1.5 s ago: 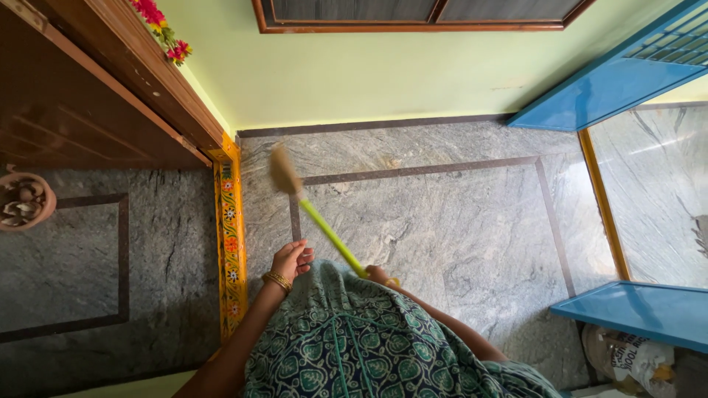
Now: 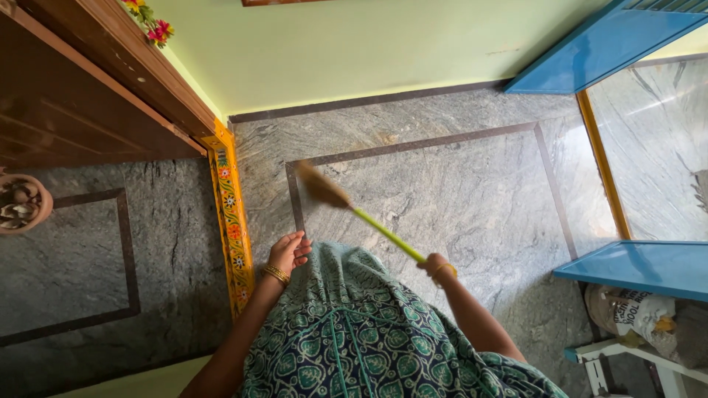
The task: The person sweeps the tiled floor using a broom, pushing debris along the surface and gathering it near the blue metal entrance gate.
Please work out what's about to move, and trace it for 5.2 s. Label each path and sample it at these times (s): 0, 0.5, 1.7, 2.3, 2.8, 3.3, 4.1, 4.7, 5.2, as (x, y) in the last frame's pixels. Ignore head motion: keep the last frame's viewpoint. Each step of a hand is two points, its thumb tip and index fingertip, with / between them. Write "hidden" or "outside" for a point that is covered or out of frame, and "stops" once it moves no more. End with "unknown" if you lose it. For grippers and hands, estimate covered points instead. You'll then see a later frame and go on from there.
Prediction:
grass broom with green handle: (367, 219) (358, 192) (315, 195) (367, 167) (367, 192) (391, 205) (384, 235) (432, 175) (337, 187)
left hand: (297, 236)/(302, 233) (295, 235)/(299, 232) (306, 232)/(310, 229) (297, 242)/(300, 238) (328, 202)/(331, 200) (383, 208)/(388, 208) (395, 221)/(400, 222) (381, 204)/(386, 206) (371, 185)/(375, 188)
right hand: (410, 264)/(420, 267) (381, 252)/(391, 250) (356, 243)/(362, 243) (383, 211)/(385, 214) (398, 252)/(407, 249) (432, 254)/(441, 254) (421, 271)/(431, 269) (428, 228)/(438, 232) (386, 225)/(393, 224)

